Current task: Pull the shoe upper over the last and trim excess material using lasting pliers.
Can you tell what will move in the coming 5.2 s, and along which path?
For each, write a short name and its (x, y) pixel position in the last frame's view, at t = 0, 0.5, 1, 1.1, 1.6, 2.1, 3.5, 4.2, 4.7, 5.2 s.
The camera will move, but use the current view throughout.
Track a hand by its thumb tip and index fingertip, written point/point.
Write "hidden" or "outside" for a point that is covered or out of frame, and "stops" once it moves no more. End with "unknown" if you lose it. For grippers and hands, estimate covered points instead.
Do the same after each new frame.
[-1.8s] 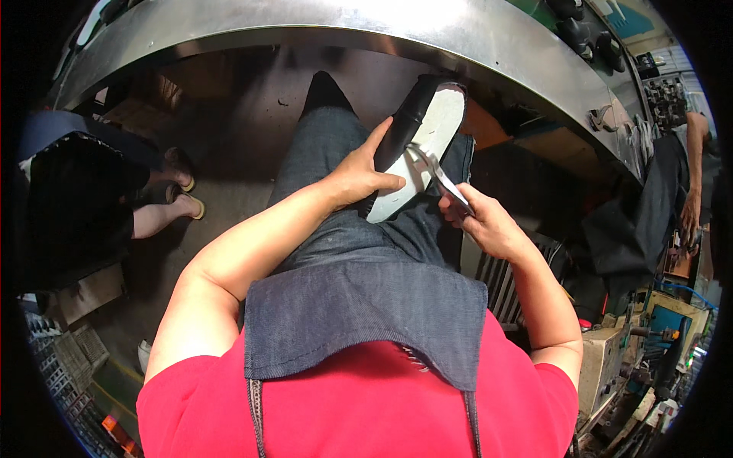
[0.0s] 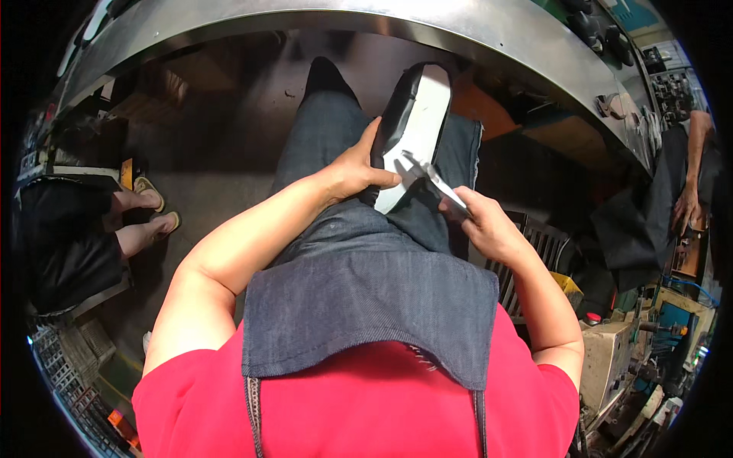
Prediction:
metal lasting pliers: (436, 183) (424, 176) (423, 176) (425, 178) (434, 187) (450, 192) (428, 189) (432, 188) (435, 196) (422, 172)
left hand: (398, 184)/(379, 122) (396, 185)/(384, 121) (401, 185)/(383, 123) (403, 185)/(384, 121) (402, 193)/(387, 119) (408, 158)/(391, 119) (398, 185)/(387, 122) (398, 185)/(386, 123) (405, 163)/(389, 122) (407, 182)/(389, 118)
right hand: (465, 221)/(449, 207) (463, 205)/(451, 190) (464, 204)/(458, 191) (465, 207)/(459, 194) (468, 209)/(464, 201) (473, 223)/(466, 215) (464, 219)/(455, 204) (464, 208)/(462, 201) (469, 235)/(456, 221) (448, 209)/(441, 199)

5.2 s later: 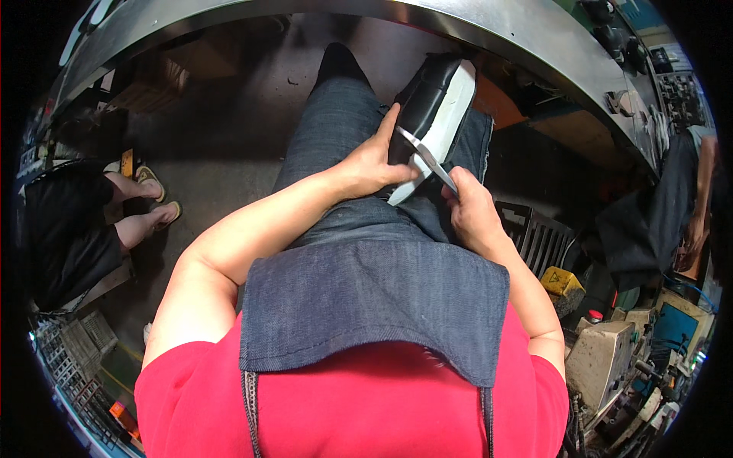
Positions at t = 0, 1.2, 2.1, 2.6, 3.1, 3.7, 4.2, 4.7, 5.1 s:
metal lasting pliers: (431, 160) (472, 160) (522, 46) (572, 66) (434, 167) (441, 167) (447, 176) (439, 148) (461, 146)
black shoe with white insole: (432, 126) (414, 123) (445, 143) (436, 130) (418, 131) (423, 130) (419, 134) (422, 132) (416, 133)
left hand: (416, 171)/(397, 105) (411, 111)/(419, 119) (441, 123)/(443, 99) (429, 139)/(424, 118) (402, 147)/(399, 128) (413, 169)/(398, 117) (411, 146)/(396, 112) (423, 151)/(405, 109) (422, 134)/(407, 112)
right hand: (457, 199)/(451, 189) (444, 200)/(452, 193) (524, 92)/(530, 91) (548, 101)/(542, 89) (472, 218)/(441, 191) (473, 194)/(470, 189) (479, 205)/(470, 197) (467, 188)/(455, 180) (476, 201)/(459, 185)

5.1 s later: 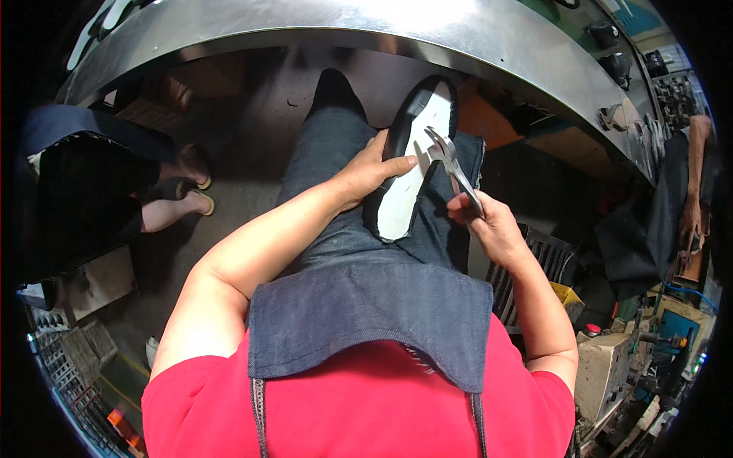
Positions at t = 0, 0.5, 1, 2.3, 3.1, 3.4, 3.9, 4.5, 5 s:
metal lasting pliers: (455, 169) (454, 155) (451, 163) (456, 168) (433, 195) (453, 204) (501, 229) (460, 187) (415, 191)
black shoe with white insole: (411, 158) (412, 158) (414, 159) (414, 158) (412, 158) (410, 156) (505, 142) (569, 13) (569, 13)
left hand: (417, 160)/(403, 137) (423, 154)/(410, 128) (420, 120)/(425, 124) (381, 103)/(421, 118) (379, 103)/(420, 119) (392, 109)/(416, 121) (515, 177)/(511, 95) outside outside
right hand: (470, 222)/(453, 208) (490, 193)/(478, 190) (474, 199)/(466, 195) (469, 212)/(463, 204) (460, 228)/(458, 225) (471, 237)/(468, 237) (477, 257)/(481, 264) (453, 225)/(450, 221) (426, 215)/(427, 209)

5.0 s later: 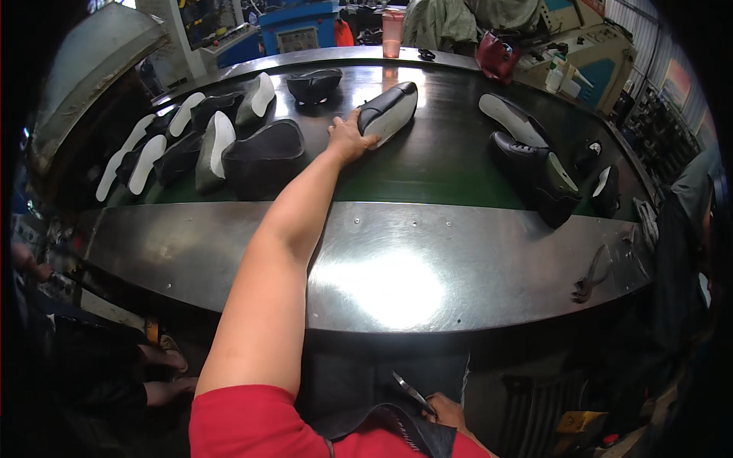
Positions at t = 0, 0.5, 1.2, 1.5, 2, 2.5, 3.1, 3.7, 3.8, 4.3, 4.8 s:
metal lasting pliers: (415, 394) (438, 371) (421, 365) (409, 367) (411, 365) (409, 364) (396, 366) (401, 367) (394, 369) (387, 362) (384, 365)
black shoe with white insole: (386, 114) (359, 141) (378, 440) (367, 440) (365, 439) (363, 439) (364, 443) (364, 447) (364, 443) (360, 441) (358, 443)
left hand: (377, 142)/(355, 109) (386, 101)/(362, 64) (397, 428)/(414, 381) (389, 418)/(392, 373) (377, 418)/(385, 381) (356, 400)/(380, 378) (382, 405)/(387, 378) (391, 401)/(397, 382) (385, 392)/(396, 371) (365, 397)/(383, 378) (369, 398)/(376, 382)
right hand: (425, 412)/(426, 407) (434, 398)/(432, 397) (390, 426)/(412, 386) (377, 421)/(407, 385) (385, 421)/(408, 386) (400, 410)/(418, 399) (404, 402)/(404, 381) (401, 403)/(410, 382) (400, 398)/(405, 375) (400, 389)/(405, 373) (395, 392)/(404, 379)

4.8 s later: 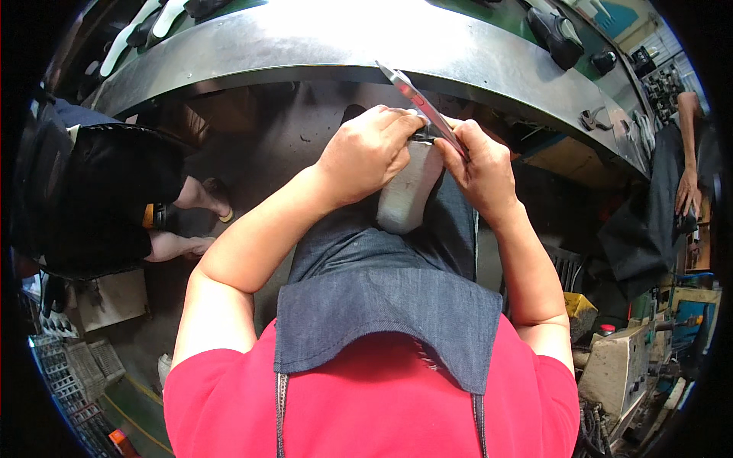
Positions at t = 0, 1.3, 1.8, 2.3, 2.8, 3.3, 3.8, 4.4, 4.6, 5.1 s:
metal lasting pliers: (426, 109) (459, 114) (442, 122) (466, 129) (466, 182) (466, 182) (471, 177) (445, 165) (451, 168) (439, 162)
left hand: (409, 148)/(420, 122) (392, 160)/(429, 107) (375, 155)/(415, 100) (428, 152)/(437, 111) (432, 150)/(441, 113) (436, 147)/(444, 111) (440, 145)/(442, 110) (418, 135)/(429, 105) (419, 136)/(430, 105) (408, 141)/(428, 106)
right hand: (436, 143)/(445, 128) (449, 159)/(464, 151) (443, 168)/(450, 150) (472, 167)/(470, 153) (478, 239)/(455, 207) (480, 240)/(455, 207) (484, 232)/(460, 199) (446, 209)/(436, 192) (453, 216)/(437, 194) (436, 209)/(427, 190)

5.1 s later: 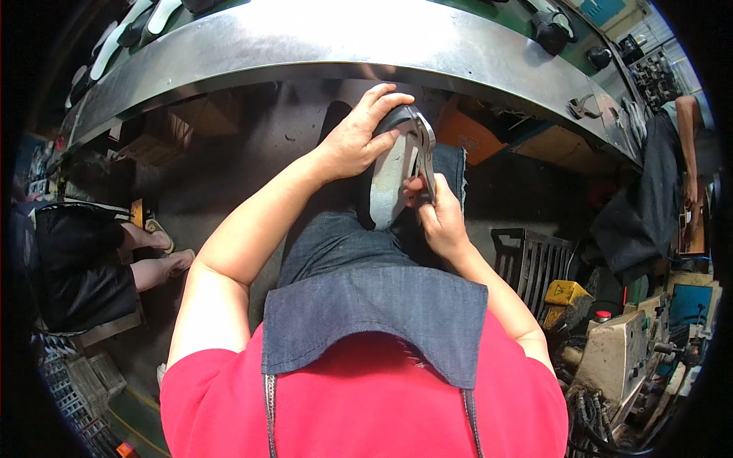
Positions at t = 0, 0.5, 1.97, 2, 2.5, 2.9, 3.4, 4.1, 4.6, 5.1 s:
metal lasting pliers: (425, 156) (419, 149) (418, 144) (418, 144) (424, 140) (429, 165) (428, 163) (433, 167) (440, 174) (443, 148)
black shoe with white insole: (392, 168) (386, 167) (386, 169) (386, 169) (389, 163) (390, 175) (401, 179) (407, 179) (408, 181) (402, 178)
left hand: (392, 136)/(411, 100) (376, 137)/(406, 98) (383, 118)/(393, 91) (382, 119)/(393, 90) (385, 145)/(369, 115) (378, 157)/(376, 148) (387, 159)/(377, 144) (406, 164)/(390, 141) (401, 147)/(396, 143) (410, 158)/(396, 139)
right hand: (423, 203)/(414, 185) (424, 181)/(418, 176) (427, 189)/(417, 173) (427, 186)/(419, 174) (425, 188)/(417, 174) (440, 205)/(421, 174) (462, 192)/(444, 180) (454, 188)/(454, 184) (466, 206)/(454, 197) (468, 188)/(452, 179)

